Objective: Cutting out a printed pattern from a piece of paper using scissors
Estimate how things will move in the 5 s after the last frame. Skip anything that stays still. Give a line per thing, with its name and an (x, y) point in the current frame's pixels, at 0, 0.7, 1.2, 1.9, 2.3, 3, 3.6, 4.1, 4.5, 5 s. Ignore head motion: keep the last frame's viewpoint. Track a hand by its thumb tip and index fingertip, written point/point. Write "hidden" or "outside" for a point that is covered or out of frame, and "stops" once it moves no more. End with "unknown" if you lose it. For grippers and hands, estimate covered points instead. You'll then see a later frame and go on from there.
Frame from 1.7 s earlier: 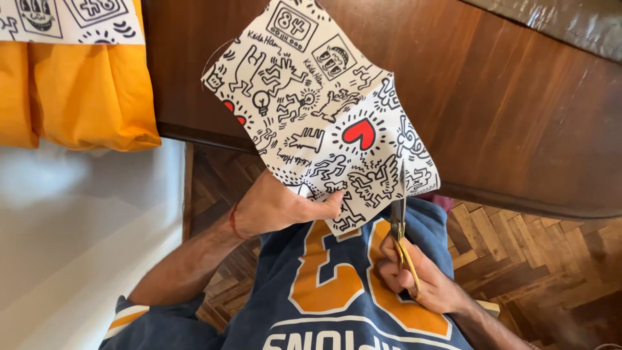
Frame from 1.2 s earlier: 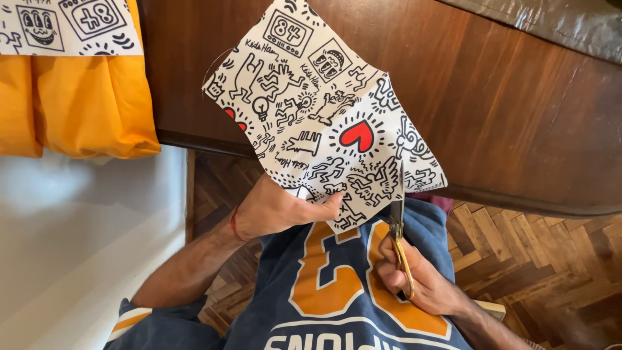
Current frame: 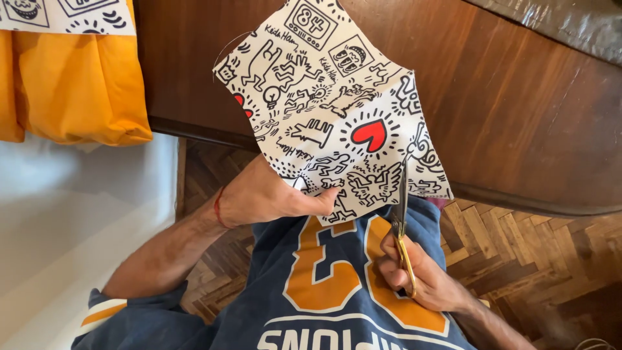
gold-handled scissors: (400, 229) (403, 223) (405, 225) (404, 222) (411, 219) (392, 228) (359, 233) (366, 237) (375, 235) (396, 230)
white printed sheet with doodles and red heart: (330, 115) (326, 117) (326, 120) (327, 118) (328, 113) (362, 101) (358, 102) (383, 115) (384, 113) (376, 117)
left hand: (338, 198)/(337, 154) (331, 196)/(329, 175) (333, 196)/(331, 174) (338, 201)/(337, 175) (334, 195)/(346, 151) (315, 147)/(311, 68) (347, 179)/(345, 159) (358, 199)/(364, 143) (356, 198)/(362, 144) (357, 205)/(356, 154)
right hand: (393, 271)/(399, 267) (409, 272)/(404, 260) (410, 272)/(407, 263) (408, 269)/(406, 260) (410, 261)/(417, 258) (394, 276)/(394, 268) (351, 277)/(354, 271) (364, 291)/(359, 272) (375, 282)/(375, 273) (405, 266)/(420, 264)

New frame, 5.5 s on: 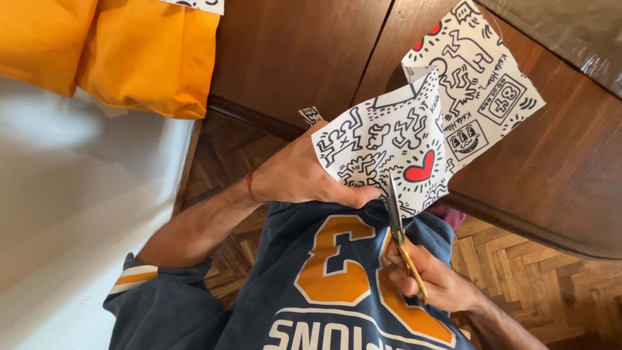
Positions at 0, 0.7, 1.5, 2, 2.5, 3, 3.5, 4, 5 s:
gold-handled scissors: (398, 235) (382, 227) (381, 221) (384, 220) (387, 218) (405, 216) (416, 211) stops
white printed sheet with doodles and red heart: (426, 115) (433, 105) (451, 110) (451, 115) (455, 113) (458, 107) (450, 111) (451, 115) (461, 113)
left hand: (376, 197)/(390, 144) (380, 188)/(388, 142) (390, 161)/(397, 137) (397, 174)/(396, 138) (400, 170)/(394, 129) (407, 161)/(419, 111) (405, 158)/(435, 92) (408, 162)/(435, 93) (412, 159)/(455, 87)
right hand: (409, 282)/(396, 271) (372, 268)/(371, 265) (373, 264)/(365, 256) (370, 261)/(363, 253) (370, 256)/(366, 251) (391, 262)/(386, 250) (399, 261)/(397, 249) (401, 266)/(399, 249) (406, 262)/(403, 252)

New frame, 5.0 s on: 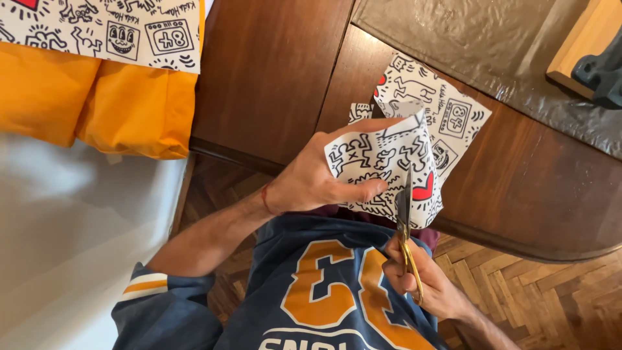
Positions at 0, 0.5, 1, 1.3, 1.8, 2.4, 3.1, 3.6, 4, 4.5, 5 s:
white printed sheet with doodles and red heart: (410, 146) (407, 145) (409, 148) (410, 148) (403, 148) (400, 150) (401, 158) (408, 175) (421, 171) (428, 172) (427, 177)
left hand: (383, 191)/(399, 127) (382, 180)/(399, 112) (381, 188)/(417, 102) (387, 181)/(405, 81) (386, 181)/(370, 133) (385, 193)/(392, 113) (382, 202)/(410, 99) (391, 187)/(390, 104) (392, 221)/(390, 116) (390, 165)/(412, 153) (403, 179)/(408, 148)
right hand: (408, 279)/(404, 270) (403, 278)/(402, 272) (403, 281)/(401, 272) (394, 274)/(403, 272) (388, 269)/(394, 263) (403, 283)/(403, 267) (402, 281)/(407, 273) (397, 280)/(399, 273) (398, 271)/(408, 260) (389, 269)/(397, 256) (399, 277)/(401, 260)

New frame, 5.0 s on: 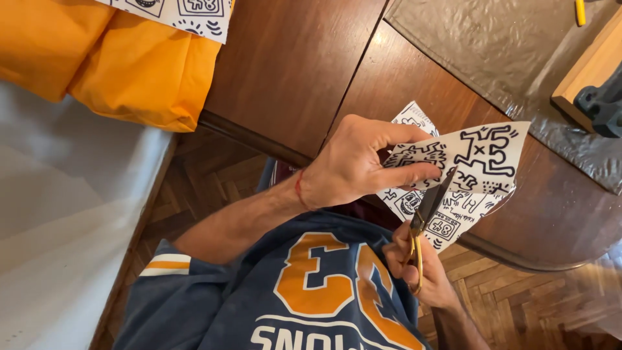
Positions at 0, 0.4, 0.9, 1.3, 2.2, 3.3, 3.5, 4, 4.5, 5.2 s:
white printed sheet with doodles and red heart: (457, 177) (457, 178) (455, 183) (455, 179) (450, 182) (455, 182) (456, 183) (450, 183) (451, 177) (442, 173)
left hand: (434, 176)/(439, 148) (432, 178)/(450, 134) (433, 182)/(459, 127) (440, 179)/(466, 129) (431, 192)/(474, 129) (442, 180)/(451, 110) (443, 179)/(451, 107) (439, 187)/(456, 112) (443, 193)/(458, 122) (439, 187)/(430, 183)
right hand: (407, 273)/(403, 258) (417, 279)/(410, 267) (417, 280)/(416, 271) (415, 280)/(412, 270) (419, 285)/(411, 270) (410, 275)/(404, 264) (404, 272)/(403, 263) (410, 278)/(404, 265) (409, 275)/(404, 263) (400, 268)/(401, 261)

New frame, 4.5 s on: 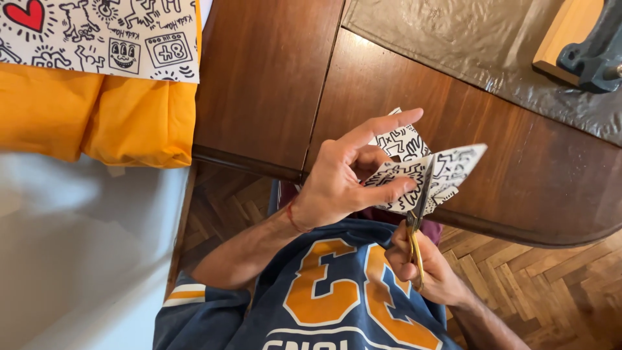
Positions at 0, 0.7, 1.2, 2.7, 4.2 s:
white printed sheet with doodles and red heart: (418, 167) (411, 165) (403, 165) stops
left hand: (413, 184)/(414, 113) (411, 179)/(402, 176) (408, 179)/(400, 180) (399, 169)/(410, 136) (410, 182)/(429, 124)

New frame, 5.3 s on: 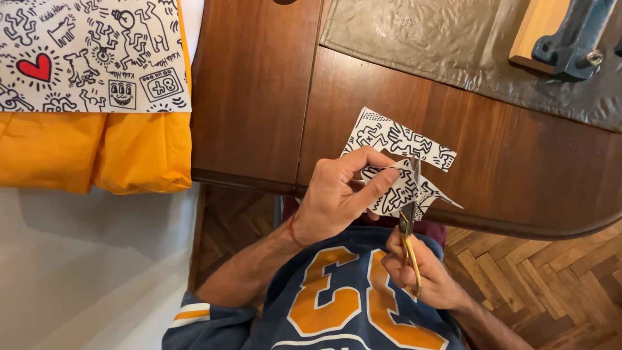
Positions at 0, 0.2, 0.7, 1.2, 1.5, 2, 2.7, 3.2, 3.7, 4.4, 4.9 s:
gold-handled scissors: (407, 227) (407, 225) (420, 180) (438, 145) (496, 118) outside outside (528, 18) (449, 164) (436, 223) (382, 197)
white printed sheet with doodles and red heart: (400, 163) (401, 162) (396, 151) (348, 140) (332, 140) (335, 136) (335, 136) (335, 136) (343, 150) (359, 163) (361, 156)
small winged-figure cutout: hidden hidden (381, 148) (363, 84) (391, 66) (402, 58) (387, 16) stops
left hand: (395, 175)/(392, 178) (395, 174)/(392, 178) (393, 126)/(387, 134) (367, 92)/(379, 56) (380, 69)/(400, 7) (390, 55)/outside outside (320, 7)/outside (305, 173)/(273, 132) (340, 184)/(339, 124) (341, 170)/(348, 129)
right hand: (406, 273)/(402, 264) (408, 271)/(403, 261) (410, 214)/(416, 223) (432, 170)/(409, 194) (436, 183)/(444, 143) (414, 46)/(467, 26) (460, 22)/(493, 20) (469, 50)/(488, 53) (403, 188)/(398, 149) (433, 269)/(414, 262) (397, 214)/(374, 241)

